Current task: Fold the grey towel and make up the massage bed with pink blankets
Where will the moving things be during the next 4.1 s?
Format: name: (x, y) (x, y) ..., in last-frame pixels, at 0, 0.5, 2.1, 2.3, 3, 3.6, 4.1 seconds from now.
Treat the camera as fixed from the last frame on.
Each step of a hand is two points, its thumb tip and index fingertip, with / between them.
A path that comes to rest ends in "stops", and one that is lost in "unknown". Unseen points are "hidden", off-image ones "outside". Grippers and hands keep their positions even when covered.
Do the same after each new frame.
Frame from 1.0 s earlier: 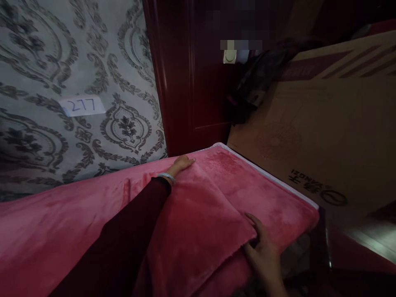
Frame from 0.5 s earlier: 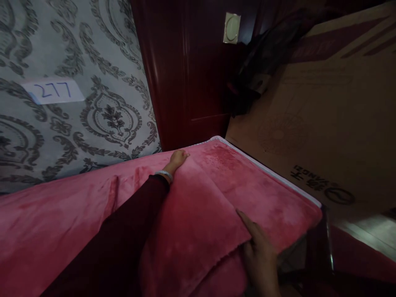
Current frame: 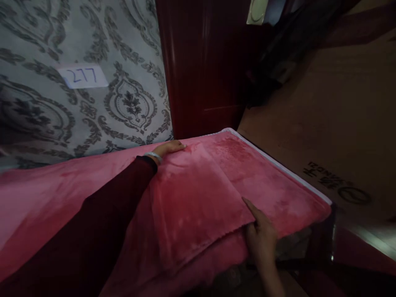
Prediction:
small folded pink towel: (192, 205) (185, 205) (172, 209) (171, 208) (170, 211) stops
left hand: (187, 148)/(182, 151) (173, 154)/(170, 156) (159, 157)/(155, 157) (159, 155)/(155, 152) (176, 168)/(167, 157) (176, 166)/(166, 155) (183, 197)/(175, 175)
right hand: (251, 222)/(243, 200) (250, 221)/(245, 202) (164, 270)/(158, 233) (165, 271)/(159, 237) (186, 158)/(190, 150) (192, 157)/(193, 151) (201, 184)/(200, 171)

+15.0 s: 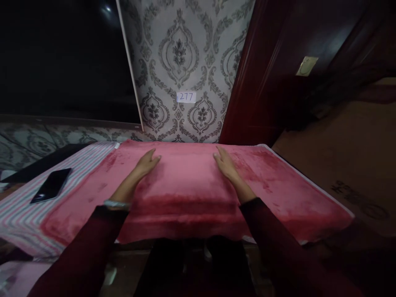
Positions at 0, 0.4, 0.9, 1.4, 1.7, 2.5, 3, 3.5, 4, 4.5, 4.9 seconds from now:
left hand: (159, 156)/(155, 148) (172, 164)/(168, 157) (169, 163)/(166, 157) (191, 200)/(193, 184) (194, 214)/(197, 195) (183, 209)/(186, 194) (181, 214)/(183, 196) (177, 209)/(182, 196) (211, 177)/(216, 168) (217, 161)/(218, 158) (218, 163)/(220, 156)
right hand: (215, 154)/(215, 147) (205, 162)/(205, 158) (206, 162)/(206, 158) (188, 171)/(184, 164) (184, 169)/(180, 161) (170, 174)/(166, 166) (163, 166)/(161, 158) (180, 183)/(176, 172) (195, 200)/(191, 185) (196, 199)/(193, 183) (203, 193)/(200, 181)

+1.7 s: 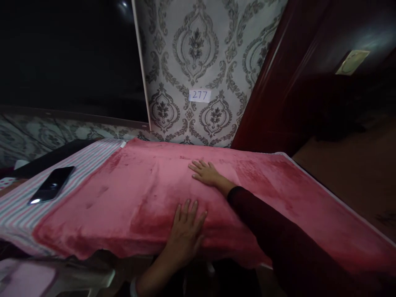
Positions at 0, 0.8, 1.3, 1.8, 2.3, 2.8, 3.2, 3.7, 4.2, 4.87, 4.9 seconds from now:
left hand: (202, 232)/(207, 211) (190, 227)/(195, 210) (188, 232)/(191, 211) (183, 226)/(190, 210) (225, 189)/(230, 178) (231, 170)/(231, 165) (233, 172)/(234, 164) (231, 190)/(237, 181) (210, 191)/(211, 179) (200, 214)/(201, 195) (198, 214)/(199, 195)
right hand: (192, 176)/(189, 167) (178, 182)/(173, 171) (170, 171)/(168, 161) (188, 195)/(184, 180) (205, 217)/(201, 197) (207, 216)/(203, 195) (215, 210)/(211, 194) (220, 219)/(218, 199) (228, 206)/(221, 192) (209, 208)/(205, 193) (209, 208)/(205, 193)

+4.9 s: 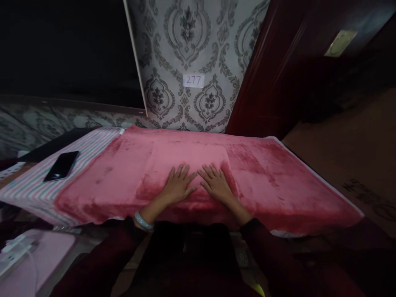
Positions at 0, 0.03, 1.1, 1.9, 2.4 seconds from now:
right hand: (201, 182)/(198, 171) (202, 182)/(198, 171) (227, 163)/(228, 154) (163, 163)/(160, 154) (161, 153)/(160, 147)

